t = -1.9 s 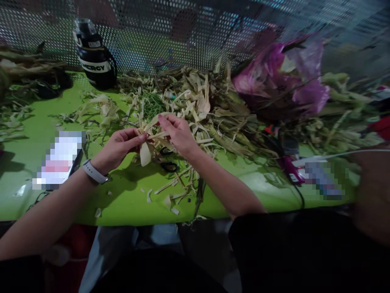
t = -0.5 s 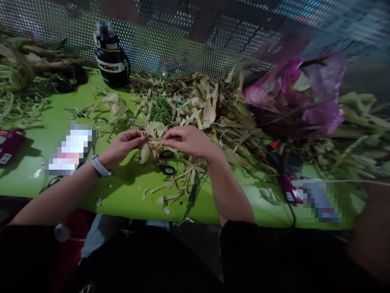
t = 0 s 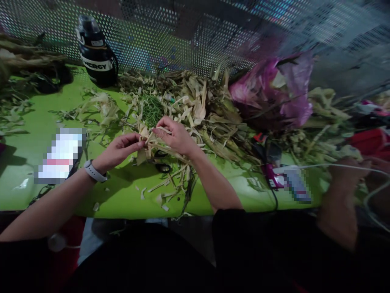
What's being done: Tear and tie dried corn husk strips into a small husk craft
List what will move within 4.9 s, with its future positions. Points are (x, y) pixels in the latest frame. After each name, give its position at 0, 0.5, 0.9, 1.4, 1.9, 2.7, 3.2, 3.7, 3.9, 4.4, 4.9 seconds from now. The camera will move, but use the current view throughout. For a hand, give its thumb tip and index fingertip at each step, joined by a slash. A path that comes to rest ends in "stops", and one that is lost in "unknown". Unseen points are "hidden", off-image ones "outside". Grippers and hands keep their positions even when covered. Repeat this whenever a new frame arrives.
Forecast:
small corn husk craft with strips: (147, 142) (135, 133) (140, 136) (142, 138) (142, 136) (139, 134) (140, 135) (141, 140) stops
left hand: (145, 146)/(146, 146) (134, 132)/(130, 133) (138, 138)/(132, 134) (141, 141)/(135, 136) (140, 139)/(131, 135) (138, 138)/(131, 135) (135, 134)/(126, 132) (143, 142)/(134, 140) (146, 146)/(136, 141) (146, 150)/(140, 141) (146, 148)/(139, 141)
right hand: (152, 131)/(156, 133) (160, 124)/(161, 111) (157, 140)/(150, 128) (157, 128)/(157, 129) (149, 132)/(156, 148) (166, 120)/(167, 126) (151, 131)/(154, 132) (145, 141)/(142, 141) (144, 143)/(141, 144) (146, 145)/(143, 145) (146, 148)/(144, 140)

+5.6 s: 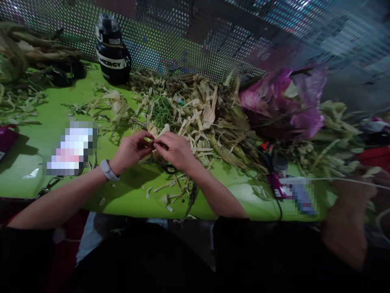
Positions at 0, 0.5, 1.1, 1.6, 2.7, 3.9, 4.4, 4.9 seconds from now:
small corn husk craft with strips: (154, 141) (154, 142) (158, 154) (157, 153) (153, 134) (150, 135) stops
left hand: (156, 150)/(153, 141) (154, 152)/(154, 137) (162, 174)/(161, 173) (161, 161)/(159, 159) (154, 136)/(150, 141) (150, 134)/(150, 139) (149, 133)/(149, 135) (149, 135)/(152, 135)
right hand: (155, 144)/(154, 147) (154, 144)/(156, 145) (155, 138)/(156, 141) (159, 129)/(157, 138) (157, 132)/(161, 139) (152, 138)/(156, 144) (157, 138)/(160, 141) (144, 149)/(153, 158)

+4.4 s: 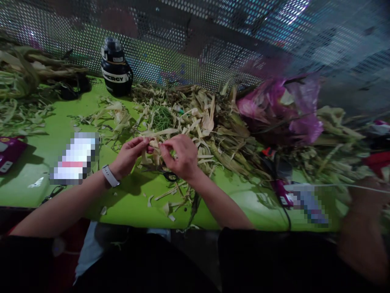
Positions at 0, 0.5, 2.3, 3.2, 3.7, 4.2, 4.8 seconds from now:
small corn husk craft with strips: (153, 143) (151, 145) (157, 153) (158, 150) (157, 151) (158, 155) (153, 144)
left hand: (151, 142)/(151, 144) (151, 143)/(153, 143) (162, 160)/(158, 165) (166, 173)/(166, 172) (159, 153)/(157, 160) (163, 161)/(160, 169) (151, 142)/(153, 143)
right hand: (159, 146)/(161, 149) (146, 157)/(155, 166) (161, 153)/(156, 153) (152, 145)/(156, 148) (158, 142)/(161, 154) (156, 144)/(170, 155) (163, 141)/(166, 148)

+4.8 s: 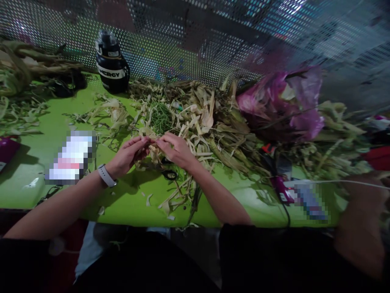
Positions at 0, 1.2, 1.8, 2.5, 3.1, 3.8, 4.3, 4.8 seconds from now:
left hand: (148, 140)/(151, 141) (150, 142)/(151, 145) (146, 137)/(147, 139) (150, 143)/(151, 147) (152, 144)/(150, 151) (150, 146)/(152, 150) (153, 145)/(148, 156) (152, 144)/(142, 162)
right hand: (161, 139)/(164, 147) (149, 156)/(155, 161) (151, 159)/(156, 164) (149, 156)/(153, 162) (155, 148)/(154, 146) (159, 147)/(164, 153) (152, 151)/(160, 153) (152, 151)/(152, 150)

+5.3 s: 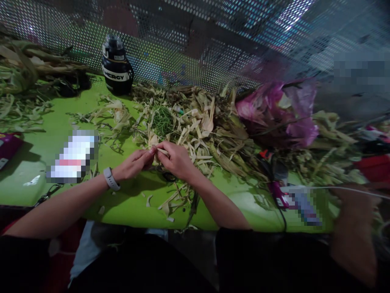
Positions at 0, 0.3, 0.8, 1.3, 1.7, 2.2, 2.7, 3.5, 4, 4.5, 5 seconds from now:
left hand: (155, 150)/(146, 165) (157, 153)/(147, 168) (151, 143)/(149, 151) (154, 144)/(149, 155) (157, 149)/(152, 156) (155, 148)/(154, 151) (158, 152)/(152, 156) (158, 151)/(157, 157) (161, 157)/(158, 166) (161, 157)/(161, 163) (150, 142)/(151, 143)
right hand: (157, 153)/(154, 151) (157, 151)/(156, 150) (156, 153)/(154, 153) (156, 154)/(155, 155) (155, 157)/(155, 155) (160, 148)/(164, 151) (163, 144)/(168, 150) (164, 142)/(161, 141) (162, 156)/(153, 152) (163, 146)/(158, 144) (155, 152)/(159, 152)

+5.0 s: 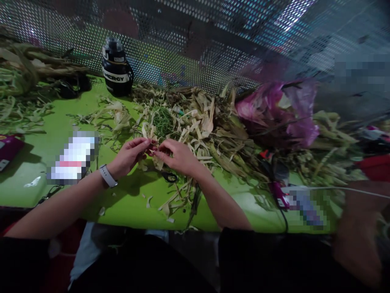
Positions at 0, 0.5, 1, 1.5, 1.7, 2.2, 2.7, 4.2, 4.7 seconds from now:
small corn husk craft with strips: (151, 147) (152, 147) (151, 146) (135, 130) (138, 129) (156, 150) (154, 148) (150, 144) (149, 142)
left hand: (150, 143)/(151, 143) (151, 143)/(149, 145) (150, 143)/(148, 144) (135, 127)/(132, 129) (135, 127)/(135, 129) (158, 152)/(156, 151) (153, 145)/(152, 146) (153, 146)/(152, 142) (150, 142)/(148, 139)
right hand: (155, 153)/(158, 153) (156, 156)/(160, 160) (155, 158)/(161, 162) (160, 145)/(163, 150) (163, 142)/(165, 142) (162, 142)/(156, 138) (160, 149)/(155, 135) (156, 150)/(159, 148) (153, 151)/(155, 156)

